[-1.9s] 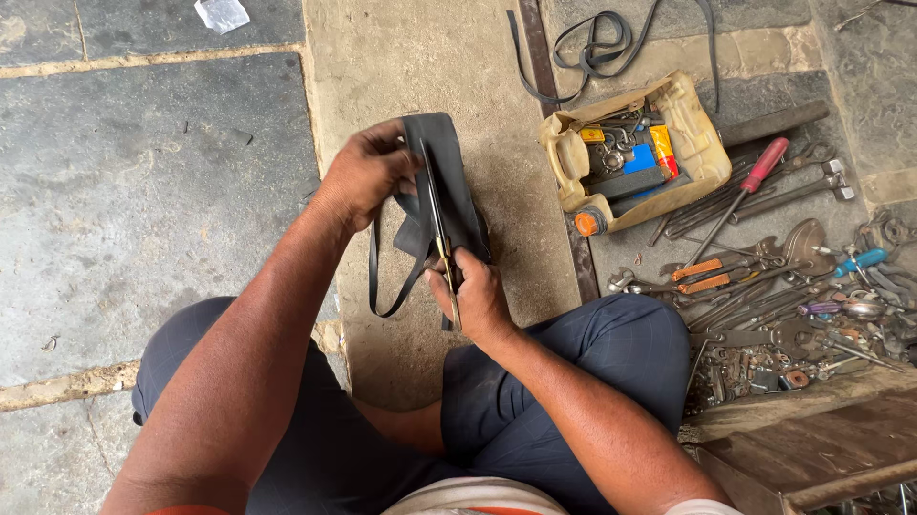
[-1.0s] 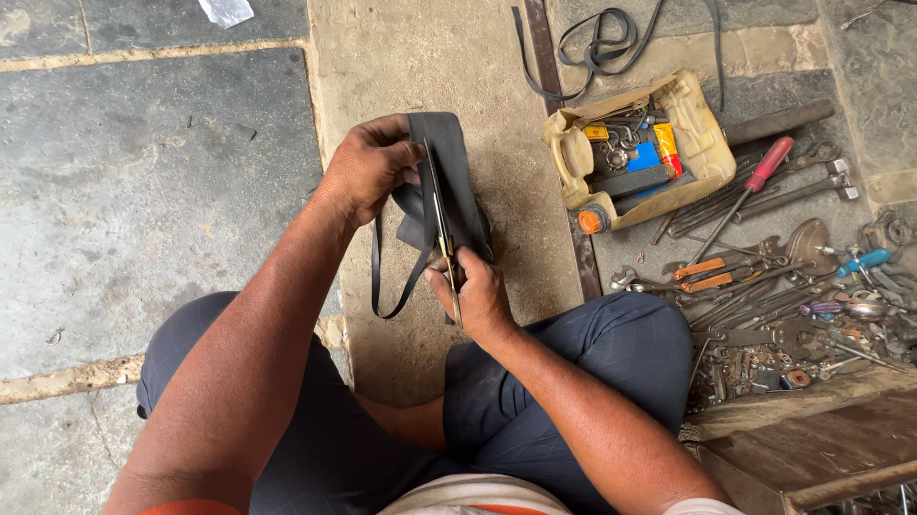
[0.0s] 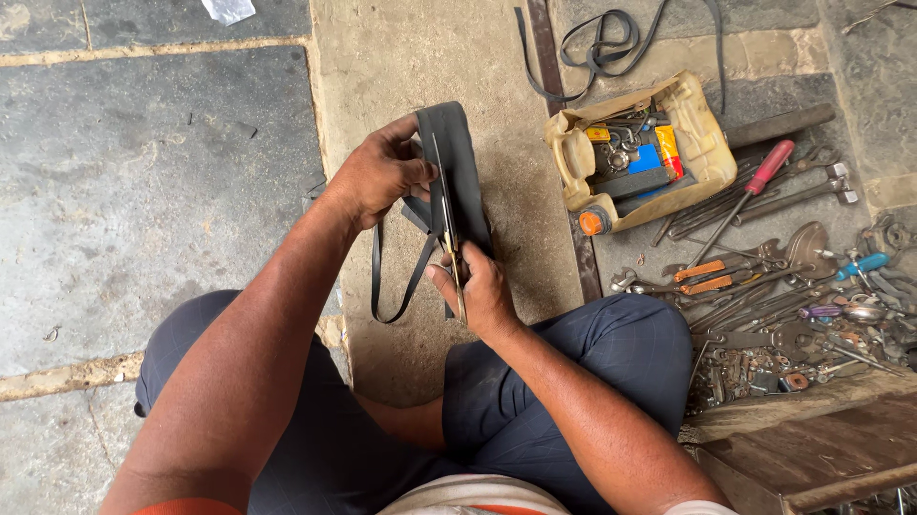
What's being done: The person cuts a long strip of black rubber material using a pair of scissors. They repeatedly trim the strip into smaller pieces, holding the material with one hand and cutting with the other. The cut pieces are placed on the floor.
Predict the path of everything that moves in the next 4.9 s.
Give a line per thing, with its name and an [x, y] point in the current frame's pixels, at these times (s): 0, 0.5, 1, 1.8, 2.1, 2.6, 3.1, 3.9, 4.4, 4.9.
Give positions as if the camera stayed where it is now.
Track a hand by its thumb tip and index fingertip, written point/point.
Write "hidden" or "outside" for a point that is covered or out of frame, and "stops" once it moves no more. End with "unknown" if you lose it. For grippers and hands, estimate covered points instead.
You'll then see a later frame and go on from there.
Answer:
metal scissors with brass handles: [449, 239] [442, 244] [445, 241] [441, 241] [449, 239] [442, 251] [518, 204] [521, 274] stops
wide black rubber strip: [460, 186] [452, 190] [451, 187] [448, 187] [456, 189] [436, 179] [421, 171] [484, 168] [486, 195] [483, 204]
left hand: [432, 173]/[437, 124] [421, 152]/[431, 127] [417, 150]/[428, 125] [415, 149]/[425, 126] [433, 171]/[437, 134] [404, 149]/[416, 124] [389, 121]/[395, 98] [446, 187]/[473, 129] [472, 211]/[486, 154] [479, 229]/[486, 168]
right hand: [430, 271]/[446, 266] [425, 273]/[442, 270] [430, 269]/[444, 268] [428, 272]/[443, 271] [429, 272]/[445, 267] [424, 275]/[444, 268] [502, 238]/[527, 234] [494, 169]/[488, 164] [501, 195]/[496, 158] [511, 170]/[506, 159]

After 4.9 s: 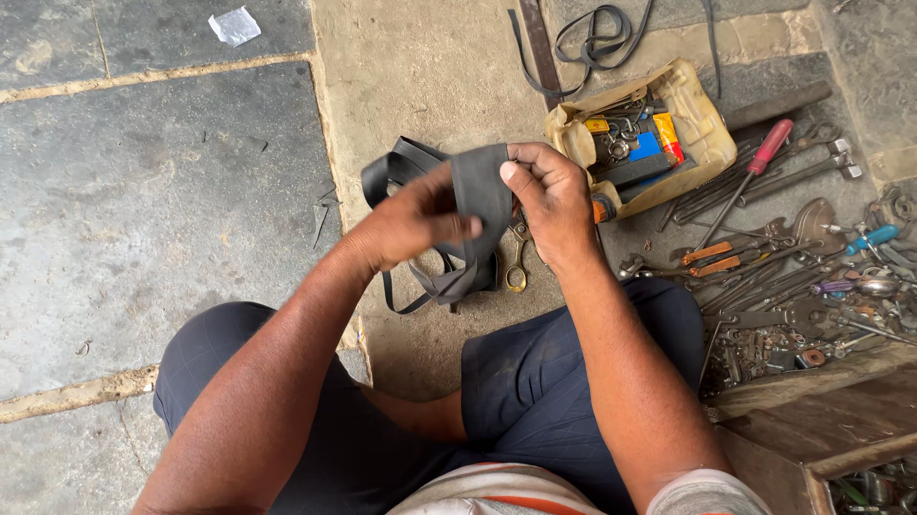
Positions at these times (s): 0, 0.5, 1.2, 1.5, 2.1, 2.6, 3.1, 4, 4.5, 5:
metal scissors with brass handles: [519, 246] [519, 246] [519, 246] [549, 223] [546, 220] [471, 279] [469, 267] [474, 252] [478, 255] [480, 257]
wide black rubber strip: [480, 203] [470, 184] [428, 185] [428, 174] [437, 175] [434, 178] [465, 189] [478, 184] [473, 182] [482, 190]
left hand: [478, 228]/[481, 168] [446, 193]/[451, 125] [404, 132]/[399, 125] [406, 121]/[402, 141] [421, 139]/[415, 123] [411, 150]/[417, 125] [451, 194]/[454, 152] [460, 186]/[459, 152] [453, 184]/[441, 146] [465, 198]/[450, 155]
right hand: [505, 168]/[500, 158] [494, 184]/[496, 146] [526, 241]/[543, 195] [549, 231]/[550, 217] [527, 246]/[549, 231] [473, 303]/[476, 292] [460, 300]/[465, 289] [458, 296]/[467, 286] [461, 297]/[470, 296] [460, 295]/[472, 288]

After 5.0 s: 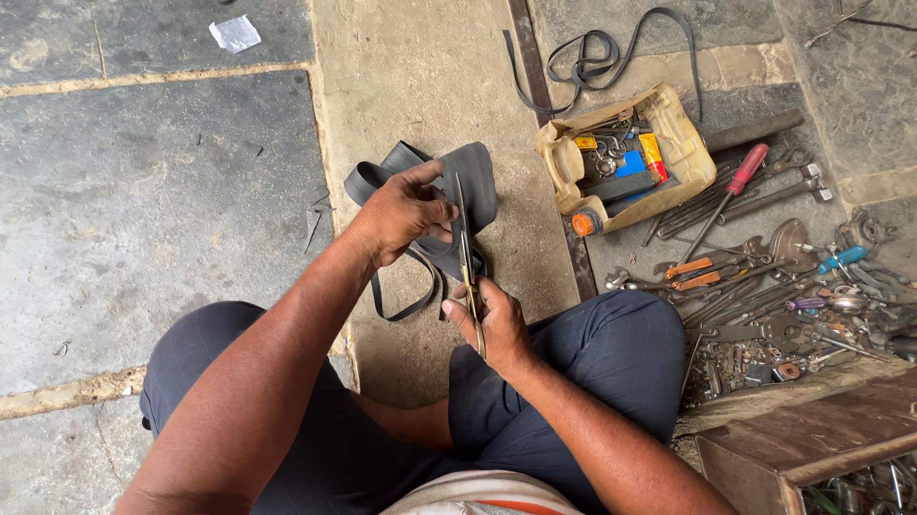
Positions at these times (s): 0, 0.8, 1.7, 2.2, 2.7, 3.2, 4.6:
left hand: [452, 208]/[439, 165] [457, 212]/[445, 164] [456, 212]/[456, 169] [449, 211]/[455, 168] [443, 198]/[450, 162] [455, 214]/[459, 175] [458, 209]/[466, 161]

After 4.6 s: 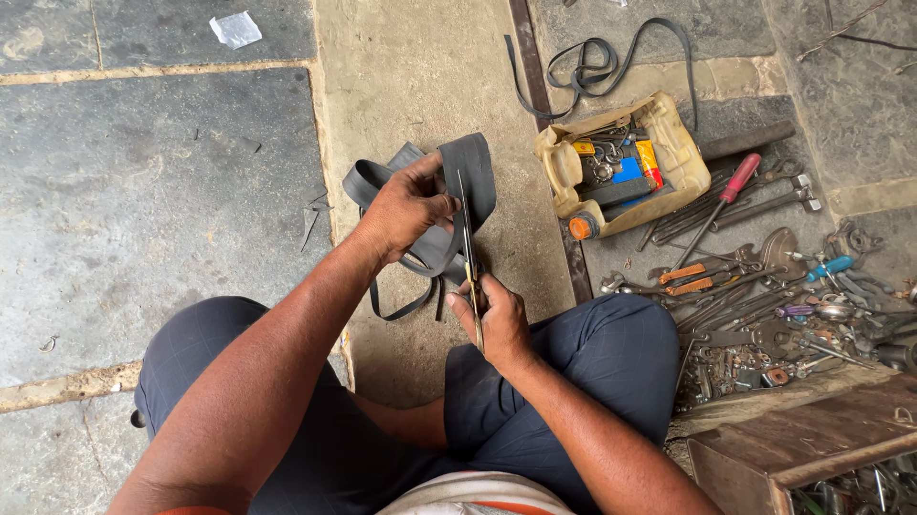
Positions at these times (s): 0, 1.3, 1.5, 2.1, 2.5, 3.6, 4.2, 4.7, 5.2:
wide black rubber strip: [473, 192] [478, 194] [476, 193] [484, 178] [476, 167] [491, 201] [487, 203] [475, 198] [477, 209]
left hand: [457, 207]/[465, 159] [458, 205]/[456, 161] [457, 205]/[459, 161] [465, 203]/[463, 133] [455, 192]/[450, 127] [470, 205]/[476, 174] [458, 203]/[459, 161] [450, 182]/[457, 157] [454, 201]/[464, 163]

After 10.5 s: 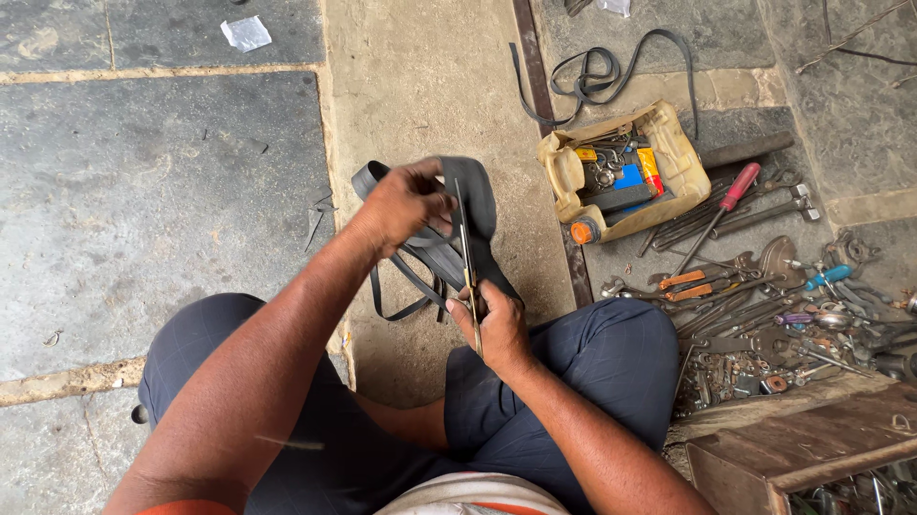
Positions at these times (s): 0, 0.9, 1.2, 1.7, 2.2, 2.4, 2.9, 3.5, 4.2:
left hand: [452, 200]/[460, 183] [456, 208]/[465, 183] [447, 190]/[454, 168] [449, 195]/[457, 183] [457, 204]/[452, 192] [455, 200]/[449, 189] [456, 206]/[461, 173] [454, 194]/[446, 186] [454, 193]/[445, 206]

